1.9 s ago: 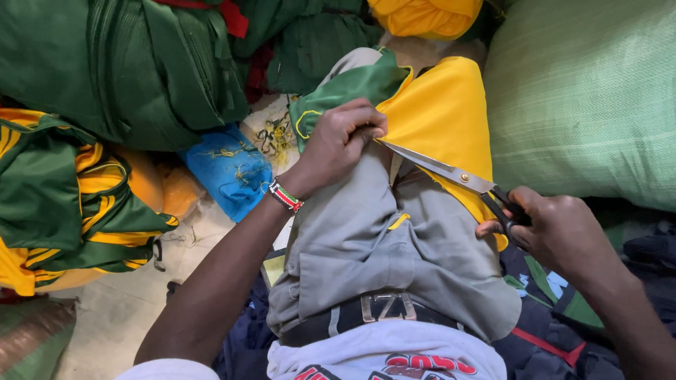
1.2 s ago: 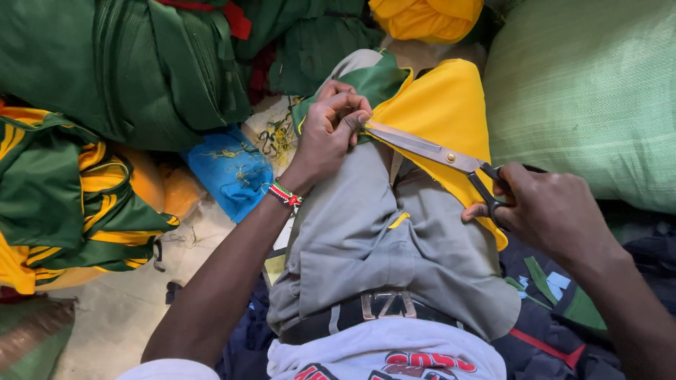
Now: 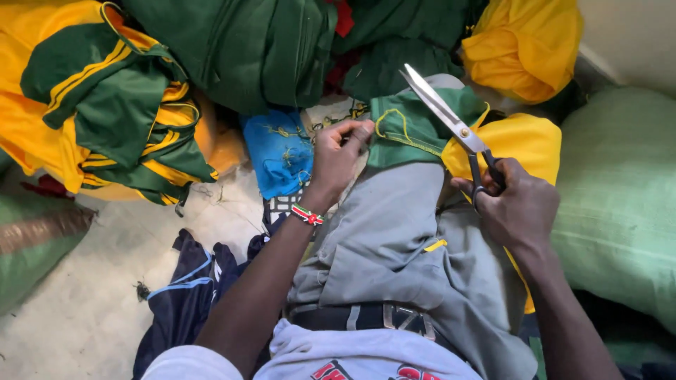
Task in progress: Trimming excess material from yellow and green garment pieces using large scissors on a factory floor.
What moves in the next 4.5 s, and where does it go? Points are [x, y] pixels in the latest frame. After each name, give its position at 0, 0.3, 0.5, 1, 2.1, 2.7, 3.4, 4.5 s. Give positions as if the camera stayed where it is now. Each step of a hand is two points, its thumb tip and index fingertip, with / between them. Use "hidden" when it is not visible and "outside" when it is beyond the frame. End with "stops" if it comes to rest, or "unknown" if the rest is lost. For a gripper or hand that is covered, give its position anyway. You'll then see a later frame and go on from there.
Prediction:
large black-handled scissors: [465, 133] [467, 131] [474, 129] [481, 129] [485, 125] [483, 125] [479, 133] [484, 175]
left hand: [371, 129]/[374, 133] [387, 124]/[380, 133] [392, 113]/[380, 129] [432, 101]/[421, 111] [402, 134]/[395, 107] [366, 131]/[371, 134] [390, 141]/[389, 140] [389, 138]/[388, 134]
right hand: [457, 182]/[490, 178] [471, 181]/[490, 173] [459, 179]/[493, 180] [464, 178]/[496, 184] [463, 174]/[491, 181] [462, 175]/[493, 181] [471, 184]/[495, 185] [495, 231]/[546, 225]

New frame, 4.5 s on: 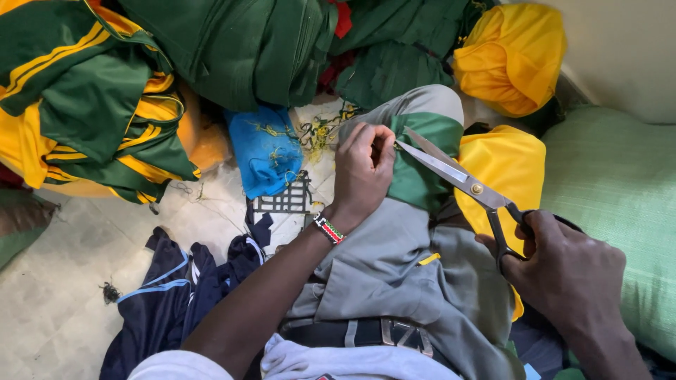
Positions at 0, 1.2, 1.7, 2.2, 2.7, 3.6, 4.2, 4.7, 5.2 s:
large black-handled scissors: [476, 189] [483, 188] [479, 186] [476, 174] [469, 188] [486, 178] [480, 190] [478, 197] [470, 193]
left hand: [391, 144]/[391, 140] [389, 143]/[391, 147] [391, 144]/[392, 146] [386, 147]/[390, 146] [386, 145]/[390, 144] [360, 145]/[361, 111] [384, 147]/[386, 152] [384, 151]/[387, 150] [367, 154]/[382, 142]
right hand: [483, 244]/[531, 242] [506, 249]/[541, 234] [512, 248]/[543, 227] [495, 225]/[537, 226] [505, 250]/[529, 226] [495, 235]/[525, 219] [516, 251]/[523, 234] [512, 259]/[530, 248] [493, 238]/[532, 229]

